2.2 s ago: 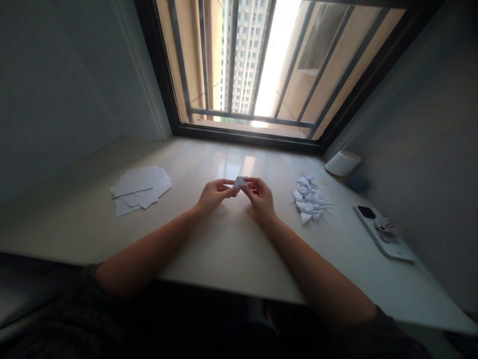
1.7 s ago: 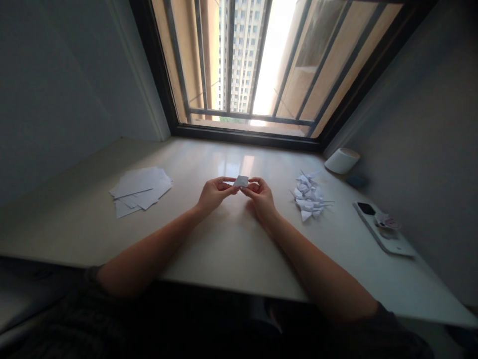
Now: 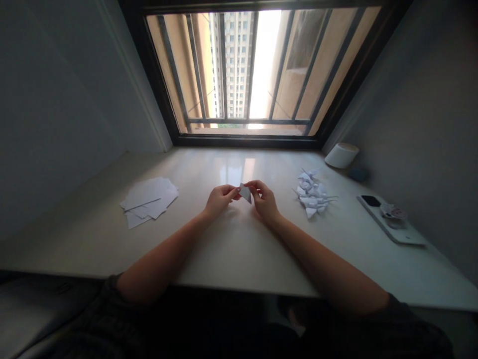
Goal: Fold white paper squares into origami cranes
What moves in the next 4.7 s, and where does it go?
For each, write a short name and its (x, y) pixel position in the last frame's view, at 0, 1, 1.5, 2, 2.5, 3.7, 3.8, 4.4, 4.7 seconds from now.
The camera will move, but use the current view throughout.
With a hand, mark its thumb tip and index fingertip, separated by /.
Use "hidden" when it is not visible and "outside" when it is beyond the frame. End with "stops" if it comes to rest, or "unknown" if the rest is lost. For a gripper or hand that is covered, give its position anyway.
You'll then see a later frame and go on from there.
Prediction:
partly folded white paper crane: (245, 192) (241, 186) (237, 181) (238, 183) (236, 187) (238, 190) (238, 190) (238, 184) (238, 184)
left hand: (242, 188)/(241, 194) (237, 184)/(236, 188) (233, 180)/(232, 187) (243, 189)/(236, 174) (241, 190)/(238, 179) (244, 195)/(243, 185) (244, 196)/(243, 186) (240, 190)/(240, 185) (240, 191)/(240, 188)

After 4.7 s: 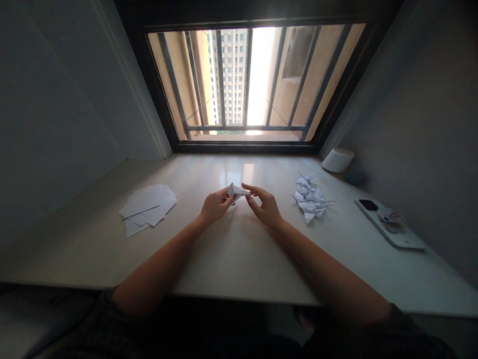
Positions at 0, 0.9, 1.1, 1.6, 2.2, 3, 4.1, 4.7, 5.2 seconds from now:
partly folded white paper crane: (237, 190) (236, 196) (236, 197) (237, 197) (235, 192) (240, 198) stops
right hand: (246, 198)/(243, 185) (242, 199)/(239, 191) (243, 199)/(239, 192) (242, 199)/(238, 193) (246, 195)/(243, 183) (241, 199)/(241, 192) (243, 196)/(242, 193) stops

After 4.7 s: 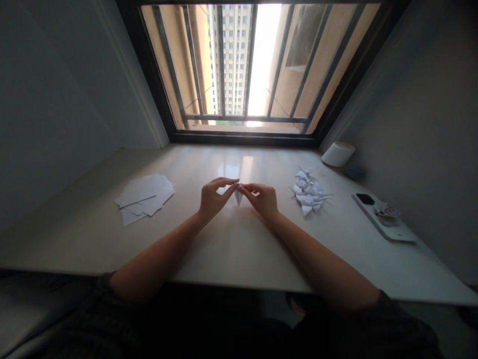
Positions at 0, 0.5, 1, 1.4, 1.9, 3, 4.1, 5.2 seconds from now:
right hand: (240, 190)/(240, 188) (239, 190)/(240, 188) (240, 190)/(239, 189) (239, 189)/(239, 190) (240, 189)/(240, 190) (243, 190)/(238, 182) (242, 188)/(242, 183) (246, 185)/(245, 179)

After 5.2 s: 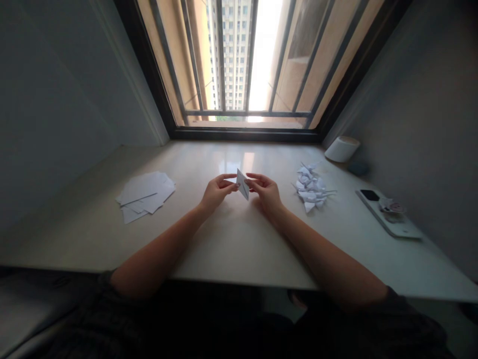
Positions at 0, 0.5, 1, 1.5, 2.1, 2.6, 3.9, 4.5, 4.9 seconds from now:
partly folded white paper crane: (242, 184) (241, 189) (240, 188) (238, 184) (236, 182) (234, 185) (236, 181) (231, 182) (228, 181)
left hand: (240, 185)/(238, 176) (240, 183)/(241, 186) (240, 185)/(240, 187) (236, 179)/(236, 182) (235, 178)/(235, 181) (236, 179)/(237, 186) (227, 169)/(230, 170) (231, 175)/(232, 183) (228, 173)/(229, 180)
right hand: (247, 181)/(246, 175) (244, 184)/(240, 181) (243, 186)/(243, 181) (241, 184)/(238, 189) (237, 188)/(235, 197) (235, 191)/(234, 199) (237, 188)/(235, 197) (234, 190)/(233, 196) (233, 191)/(232, 197)

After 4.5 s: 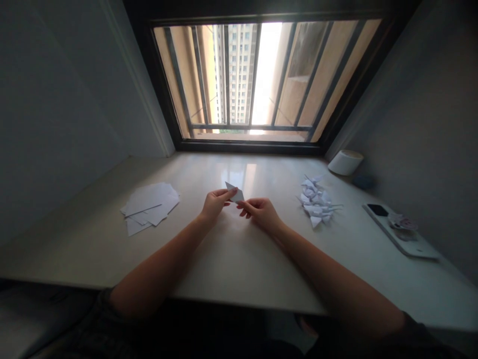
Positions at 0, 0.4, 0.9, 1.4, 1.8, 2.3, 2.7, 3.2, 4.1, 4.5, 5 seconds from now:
partly folded white paper crane: (236, 194) (234, 194) (241, 196) (246, 193) (244, 191) (243, 191) (242, 192) (241, 191) (242, 188) (240, 188) (240, 193)
left hand: (237, 188)/(237, 195) (233, 186)/(235, 193) (239, 190)/(241, 190) (238, 188)/(244, 192) (243, 192)/(242, 197) (239, 190)/(239, 194) (240, 190)/(240, 196) (239, 189)/(239, 196) (242, 191)/(240, 187) (246, 197)/(242, 184) (245, 195)/(242, 186)
right hand: (240, 203)/(238, 209) (238, 204)/(237, 210) (249, 195)/(240, 203) (247, 196)/(246, 190) (245, 199)/(249, 192) (251, 196)/(249, 190) (251, 200)/(245, 195) (248, 200)/(240, 203) (247, 199)/(245, 199) (244, 200)/(245, 200) (247, 197)/(247, 197)

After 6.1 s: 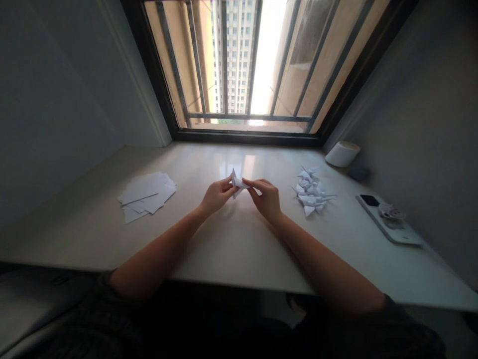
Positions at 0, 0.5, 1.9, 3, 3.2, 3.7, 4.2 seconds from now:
left hand: (241, 188)/(242, 179) (237, 187)/(239, 183) (236, 184)/(236, 175) (239, 192)/(244, 176) (245, 195)/(246, 181) (243, 193)/(243, 189) (246, 196)/(244, 194)

